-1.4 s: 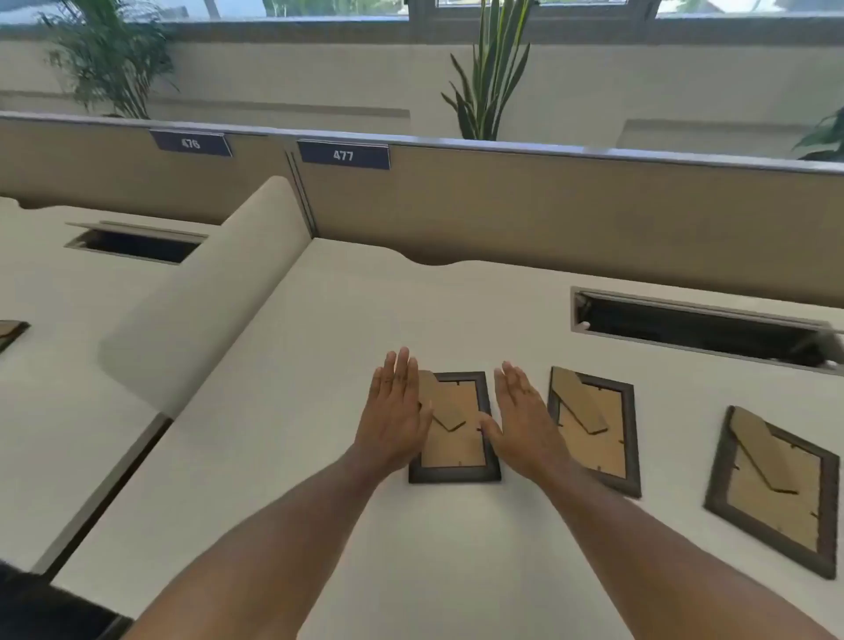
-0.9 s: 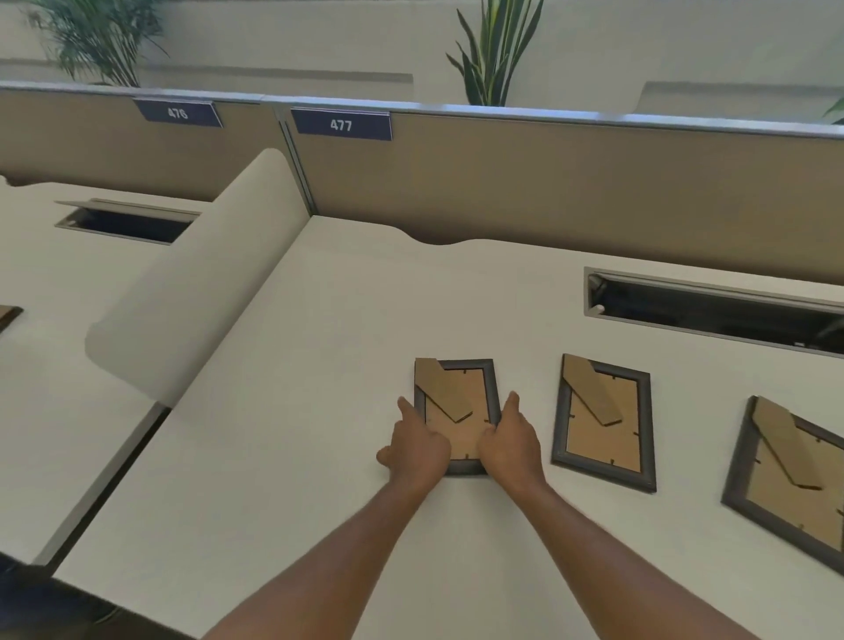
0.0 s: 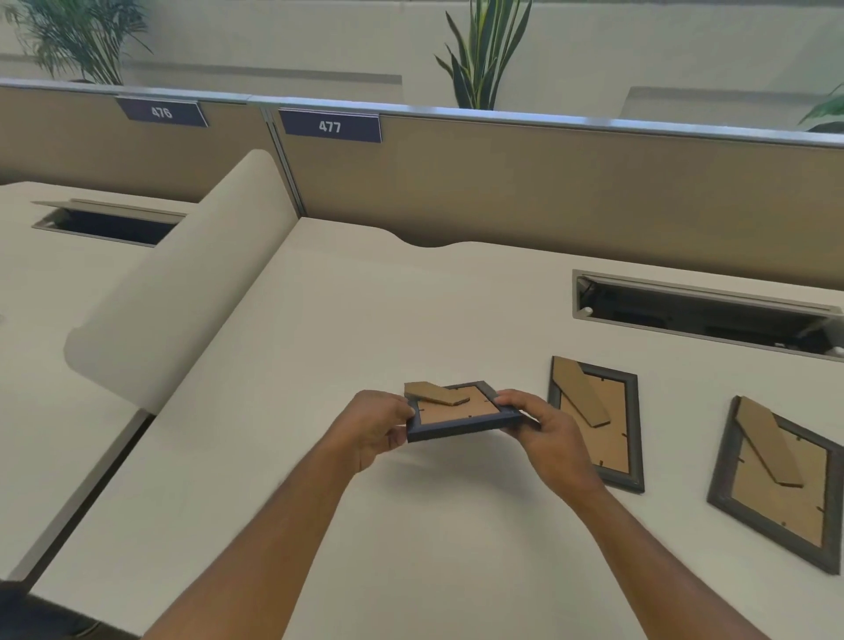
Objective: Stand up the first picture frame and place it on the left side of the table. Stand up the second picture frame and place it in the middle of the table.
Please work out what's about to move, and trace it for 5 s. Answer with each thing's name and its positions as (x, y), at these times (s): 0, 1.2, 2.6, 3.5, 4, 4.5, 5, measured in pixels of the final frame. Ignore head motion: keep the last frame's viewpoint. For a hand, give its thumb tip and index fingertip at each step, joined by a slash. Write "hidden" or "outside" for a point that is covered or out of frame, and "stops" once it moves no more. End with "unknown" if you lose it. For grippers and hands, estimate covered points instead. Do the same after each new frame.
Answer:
brown picture frame with birthday print: (458, 409) (425, 363) (416, 359) stops
black picture frame with colorful flower print: (597, 422) (597, 422) (594, 424) (634, 406) (622, 392) (614, 381) (618, 381)
left hand: (409, 418)/(412, 411) (377, 336)/(402, 341) (556, 454)/(537, 417) (583, 385)/(580, 389) (567, 358)/(589, 362) (558, 348)/(574, 352) (652, 454)/(660, 431)
right hand: (508, 425)/(497, 403) (462, 330)/(454, 323) (639, 468)/(651, 445) (705, 419)/(703, 405) (691, 364)/(684, 358) (678, 347)/(673, 337) (818, 484)/(808, 472)

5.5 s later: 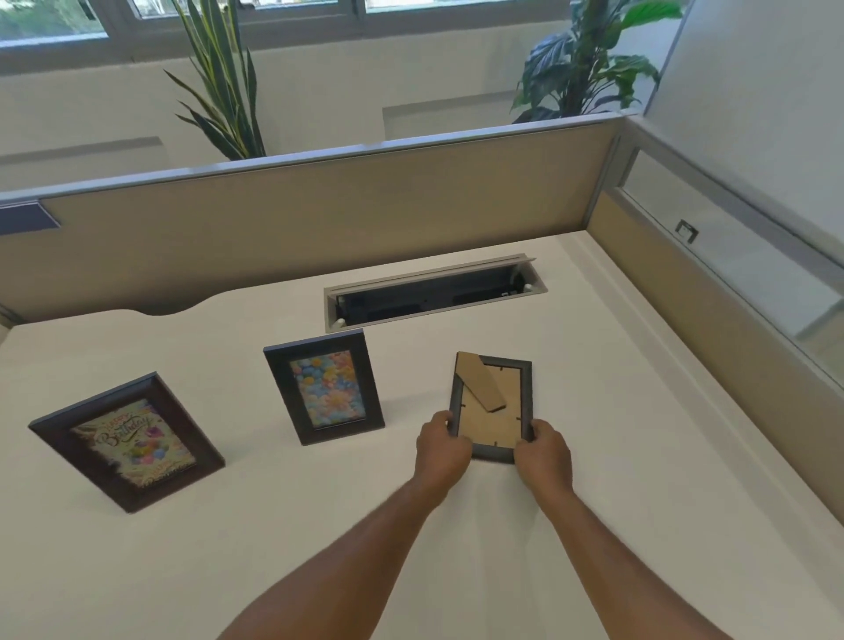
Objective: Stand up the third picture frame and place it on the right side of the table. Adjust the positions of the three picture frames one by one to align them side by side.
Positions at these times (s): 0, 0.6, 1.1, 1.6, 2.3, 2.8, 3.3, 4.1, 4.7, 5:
brown picture frame with birthday print: (132, 443) (132, 443) (132, 443) (132, 443) (132, 443) (132, 443) (132, 443) (142, 437) (123, 360) (118, 340)
brown picture frame with green floral print: (491, 408) (493, 397) (497, 397) (495, 377) (490, 368) (502, 366) stops
left hand: (463, 445)/(454, 415) (446, 401)/(443, 397) (454, 375)/(447, 379) (458, 346)/(472, 351) (443, 344)/(455, 348) (389, 394)/(385, 377) (190, 446)/(181, 424) (104, 439)/(104, 424) (84, 358)/(85, 346) (82, 338)/(86, 328)
right hand: (525, 444)/(531, 422) (550, 432)/(531, 400) (543, 401)/(536, 387) (544, 351)/(536, 349) (548, 330)/(548, 317) (452, 366)/(445, 356) (267, 411)/(259, 396) (174, 398)/(165, 393) (151, 327)/(145, 324) (143, 308)/(141, 303)

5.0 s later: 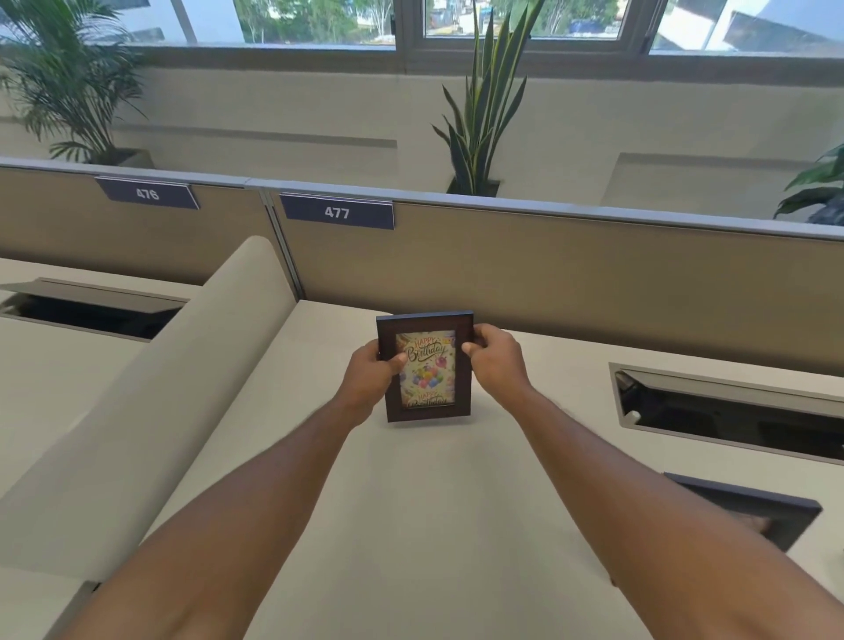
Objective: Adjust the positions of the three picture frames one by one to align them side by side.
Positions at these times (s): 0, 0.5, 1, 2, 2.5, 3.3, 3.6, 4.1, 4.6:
brown picture frame with birthday print: (426, 367) (412, 369) stops
black picture frame with colorful flower print: (732, 517) (732, 517) (732, 517) (732, 517) (721, 552) (567, 388) (530, 359) (514, 359) (501, 361)
left hand: (402, 356)/(404, 345) (388, 357)/(390, 347) (382, 369)/(361, 355) (656, 559)/(629, 503) (672, 534)/(665, 497) (535, 384)/(540, 364) (501, 354)/(501, 336) (490, 357)/(480, 340) (445, 349)/(421, 307)
right hand: (468, 345)/(462, 336) (452, 344)/(448, 338) (461, 362)/(466, 350) (708, 564)/(701, 579) (783, 536)/(774, 528) (616, 371)/(605, 368) (572, 338)/(564, 334) (552, 336)/(544, 334) (540, 335)/(531, 333)

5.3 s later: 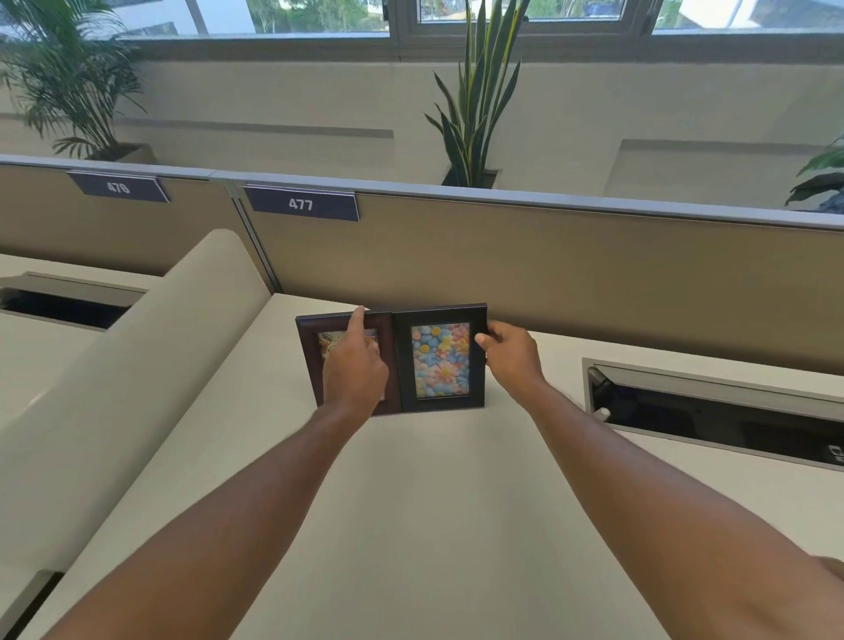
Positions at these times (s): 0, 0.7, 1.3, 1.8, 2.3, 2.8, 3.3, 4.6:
brown picture frame with green floral print: outside outside outside outside (712, 473) (565, 370) (545, 358) (521, 351)
left hand: (369, 343)/(356, 306) (573, 492)/(568, 458) outside/(820, 544) outside (695, 476)/(720, 456) (539, 374)/(555, 355) (521, 360)/(531, 344) (539, 411)/(502, 379)
right hand: (481, 331)/(478, 328) (624, 470)/(618, 457) outside outside (833, 487)/(815, 467) (632, 362)/(620, 351) (599, 344)/(593, 336) (573, 342)/(564, 329)

